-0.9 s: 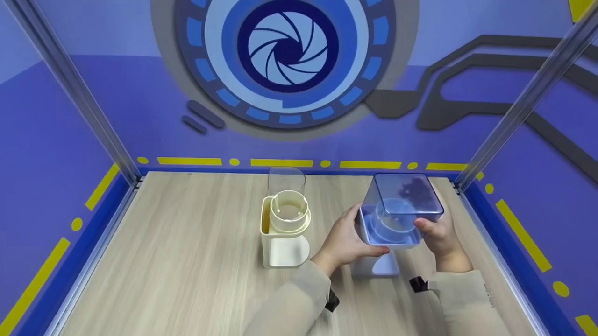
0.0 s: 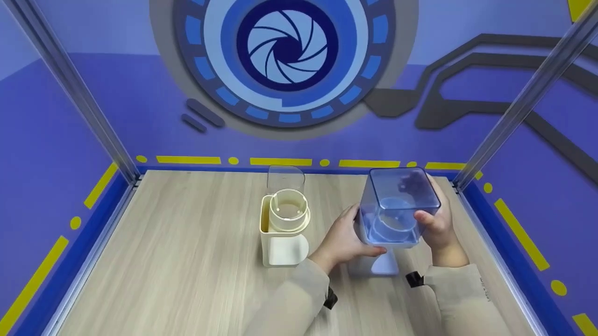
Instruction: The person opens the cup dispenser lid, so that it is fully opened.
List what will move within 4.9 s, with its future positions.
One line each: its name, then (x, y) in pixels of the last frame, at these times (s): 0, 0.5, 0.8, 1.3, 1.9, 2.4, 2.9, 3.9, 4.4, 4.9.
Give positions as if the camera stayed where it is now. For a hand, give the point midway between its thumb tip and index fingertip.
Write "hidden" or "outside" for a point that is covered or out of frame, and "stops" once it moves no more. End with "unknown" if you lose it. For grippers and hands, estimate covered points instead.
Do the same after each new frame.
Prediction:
transparent blue dispenser lid: (398, 203) (413, 191) (428, 186) (442, 172) (431, 174) (414, 182) (402, 187) (401, 195) stops
right hand: (414, 194) (430, 185) (447, 179) (464, 168) (451, 173) (432, 183) (420, 192) (421, 203) stops

